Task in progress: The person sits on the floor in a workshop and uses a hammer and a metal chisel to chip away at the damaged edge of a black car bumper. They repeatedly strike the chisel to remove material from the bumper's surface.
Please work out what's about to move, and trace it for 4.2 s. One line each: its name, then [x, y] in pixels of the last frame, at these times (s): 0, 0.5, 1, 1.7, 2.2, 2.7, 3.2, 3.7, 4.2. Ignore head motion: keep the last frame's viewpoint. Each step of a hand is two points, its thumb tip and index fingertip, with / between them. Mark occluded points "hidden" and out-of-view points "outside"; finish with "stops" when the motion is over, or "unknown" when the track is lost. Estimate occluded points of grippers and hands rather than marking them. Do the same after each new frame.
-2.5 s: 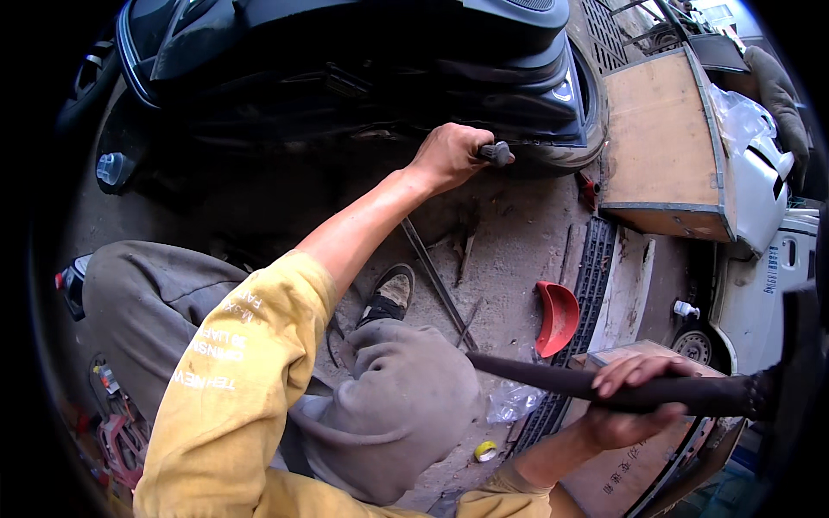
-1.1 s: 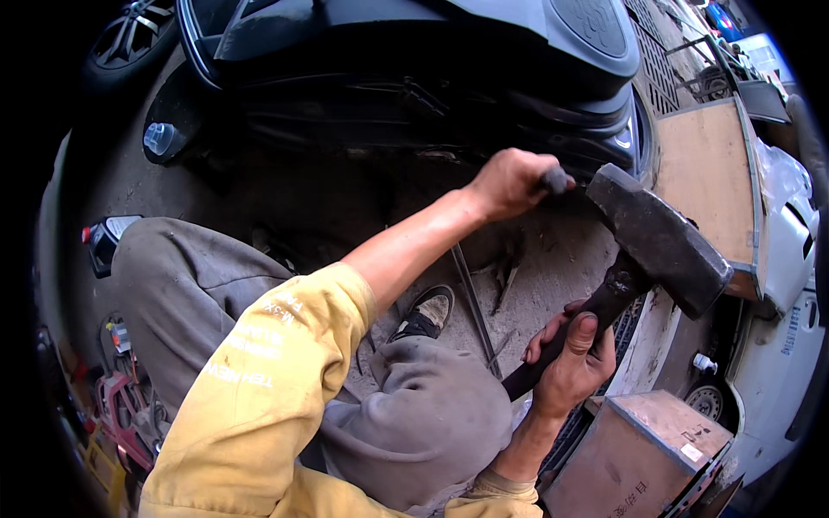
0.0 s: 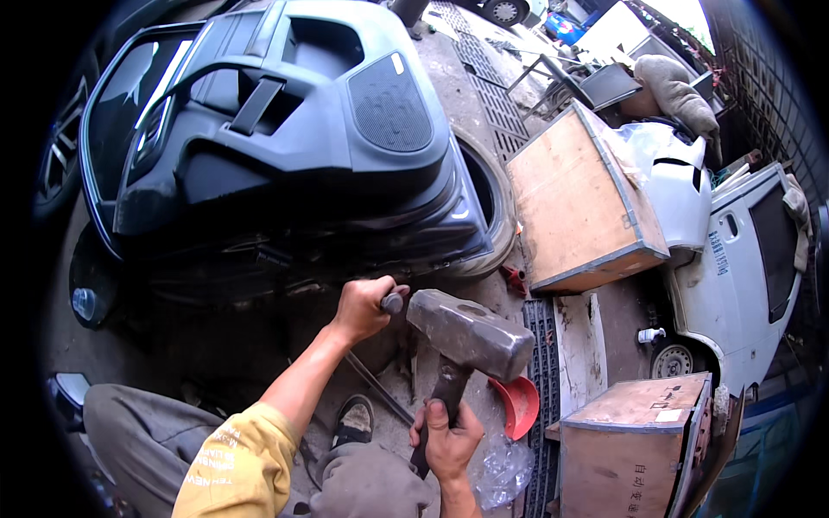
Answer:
sledgehammer with black handle: [456, 363] [435, 349] [476, 402] [569, 444] [432, 407] [444, 423] [431, 425] [448, 420] [578, 382]
dark metal chisel: [389, 302] [388, 294] [387, 340] [380, 314] [378, 324] [389, 276] [381, 258] [402, 292] [404, 291]
left hand: [403, 295]/[392, 296] [409, 292]/[394, 294] [410, 344]/[396, 343] [393, 310]/[390, 308] [399, 327]/[390, 323] [397, 280]/[401, 277] [397, 266]/[400, 264] [407, 288]/[409, 282] [407, 283]/[411, 278]
right hand: [433, 403]/[427, 405] [412, 385]/[417, 400] [455, 436]/[437, 439] [510, 473]/[491, 446] [400, 439]/[407, 440] [414, 453]/[409, 460] [407, 455]/[406, 461] [419, 451]/[418, 456] [528, 427]/[499, 408]

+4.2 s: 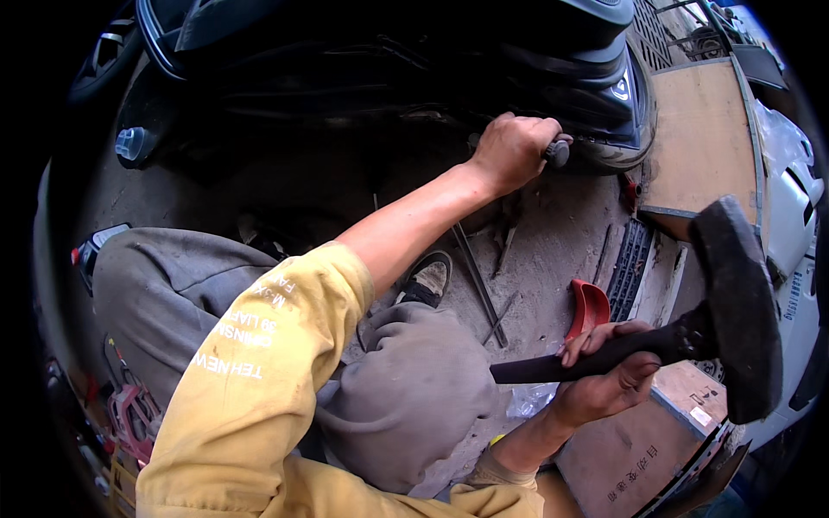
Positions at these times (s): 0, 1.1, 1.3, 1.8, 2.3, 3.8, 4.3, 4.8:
sledgehammer with black handle: [693, 337] [554, 273] [556, 265] [544, 290] [539, 304] stops
dark metal chisel: [544, 150] [444, 180] [433, 178] [410, 183] [408, 169] [431, 155] [433, 165] [433, 162]
small body hammer: hidden hidden hidden hidden hidden [491, 279] [509, 201] [502, 176]
left hand: [549, 143]/[557, 139] [474, 189]/[473, 174] [446, 209]/[443, 186] [401, 183]/[413, 195] [412, 176]/[415, 195] [430, 162]/[432, 188] [434, 180]/[437, 206] [434, 176]/[435, 205]
right hand: [654, 366]/[618, 327] [528, 307]/[510, 314] [527, 298]/[510, 307] [531, 298]/[526, 315] [534, 307]/[547, 303] [490, 262]/[515, 240] [458, 215]/[456, 214] [468, 193]/[471, 205]

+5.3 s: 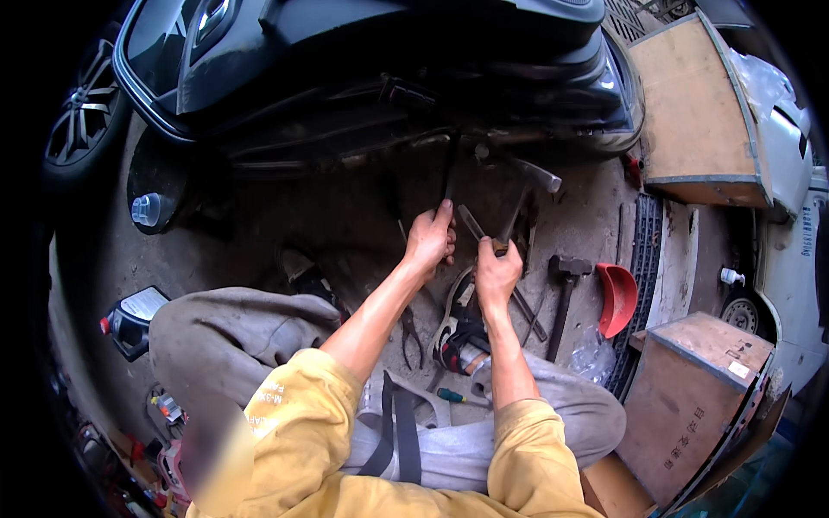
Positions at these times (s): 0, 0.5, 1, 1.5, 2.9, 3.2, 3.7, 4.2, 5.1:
dark metal chisel: [448, 184] [382, 321] [374, 298] stops
small body hammer: [516, 205] [487, 191] [434, 187] [425, 190] [428, 207] [405, 241] stops
long flat steel pry bar: [510, 285] [510, 285] [510, 285] [510, 285] [510, 285] [510, 285] [502, 272] [500, 261] [542, 260]
left hand: [446, 198]/[451, 225] [395, 281]/[379, 297] [428, 8]/outside [398, 7]/outside [420, 0]/outside outside [430, 7]/outside [441, 5]/outside [445, 7]/outside
right hand: [488, 236]/[490, 239] [465, 218]/[468, 223] [429, 205]/[435, 204] [423, 207]/[429, 206] [417, 232]/[419, 239] [430, 240]/[441, 239] [512, 292]/[517, 279] [519, 285]/[520, 286] [543, 249]/[526, 232]

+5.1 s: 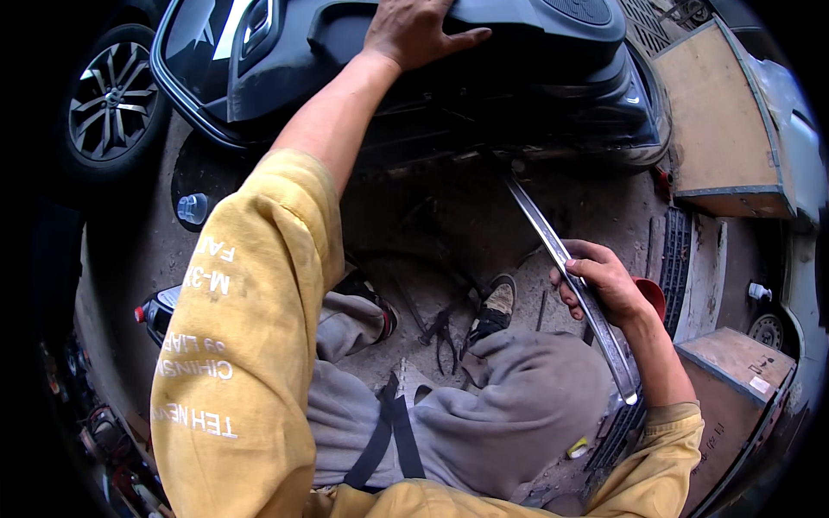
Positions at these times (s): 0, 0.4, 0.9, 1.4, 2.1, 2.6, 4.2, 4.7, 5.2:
long flat steel pry bar: [570, 269] [576, 284] [585, 280] [615, 196] [611, 275] [617, 175] [586, 117] [621, 268] [600, 286]
left hand: [480, 32]/outside [482, 32]/outside [485, 30]/outside [486, 29]/outside [476, 32]/outside [484, 31]/outside [472, 29]/outside [464, 142]/[467, 129] [523, 163]/[536, 182]
right hand: [572, 261]/[558, 244] [632, 315]/[582, 293] [608, 333]/[612, 309] [726, 183]/[687, 136] [708, 329]/[649, 330] [671, 95]/[669, 89] outside/[663, 18] [684, 316]/[663, 331] [635, 375]/[609, 360]

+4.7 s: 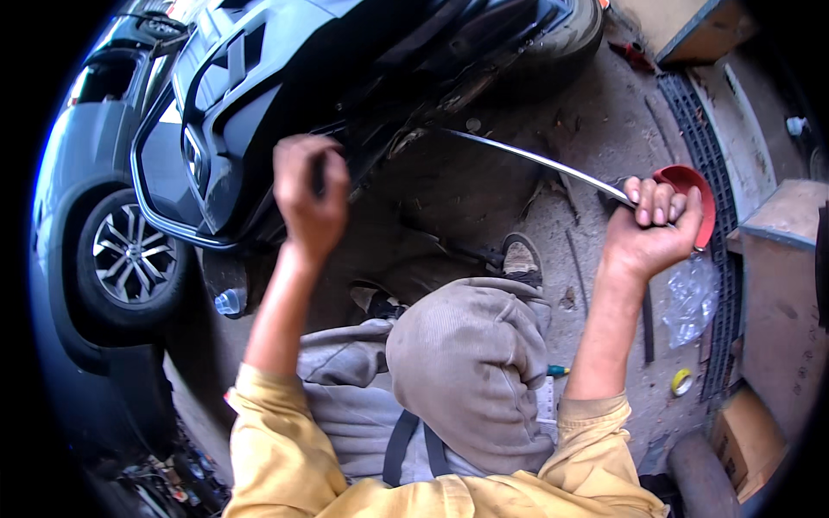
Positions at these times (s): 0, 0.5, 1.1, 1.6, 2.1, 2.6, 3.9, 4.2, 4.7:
long flat steel pry bar: [570, 171] [545, 218] [516, 235] [489, 214] [491, 209] [509, 220] [471, 205] [472, 209] [485, 218]
left hand: [344, 155]/[338, 143] [447, 125]/[467, 134] [461, 151]/[473, 168] [438, 145]/[456, 160] [401, 136]/[405, 122] [411, 140]/[406, 128] [383, 172]/[390, 152] [372, 136]/[383, 120] [389, 191]/[389, 177]
right hand: [698, 188]/[676, 222] [661, 297]/[621, 288] [566, 308]/[575, 295] [536, 269]/[542, 294] [547, 269]/[551, 294] [561, 288]/[565, 322] [529, 264]/[529, 280] [533, 265]/[533, 284] [541, 282]/[537, 299]

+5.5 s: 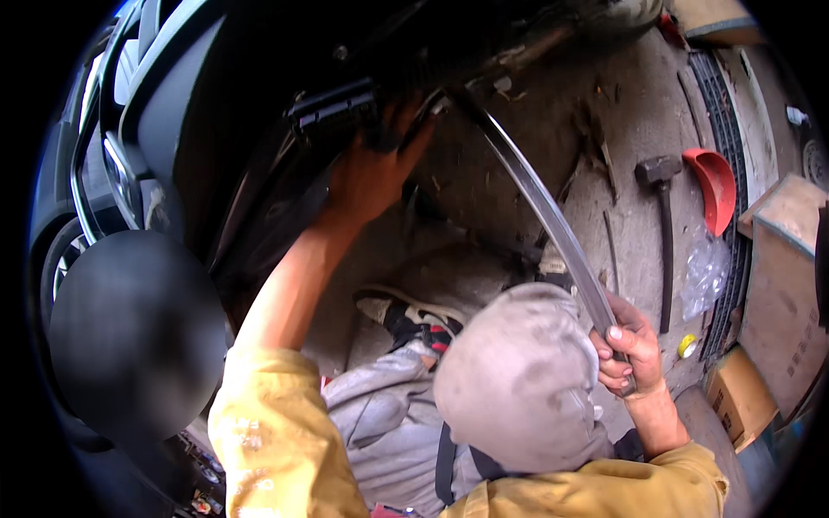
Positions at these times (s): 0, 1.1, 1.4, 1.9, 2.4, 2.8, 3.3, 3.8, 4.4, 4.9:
sledgehammer with black handle: [665, 214] [665, 214] [665, 214] [665, 214] [665, 214] [665, 214] [665, 214] [665, 214] [659, 192] hidden
long flat steel pry bar: [557, 227] [609, 298] [588, 258] [577, 243] [542, 276] [550, 227] [547, 198] [541, 198] [530, 187] [535, 191]
left hand: [390, 159]/[429, 122] [371, 156]/[405, 109] [382, 153]/[398, 109] [402, 133]/[387, 101] [460, 95]/[468, 115] [495, 144]/[517, 169] [544, 196]/[566, 216] [557, 226]/[578, 241] [559, 241]/[576, 262] [549, 228]/[567, 248]
right hand: [615, 333]/[593, 291] [608, 336]/[594, 326] [602, 306]/[582, 291] [596, 281]/[568, 262] [623, 320]/[589, 314] [588, 272]/[566, 257] [622, 292]/[618, 281] [671, 273]/[683, 264] [653, 214]/[658, 210] unknown

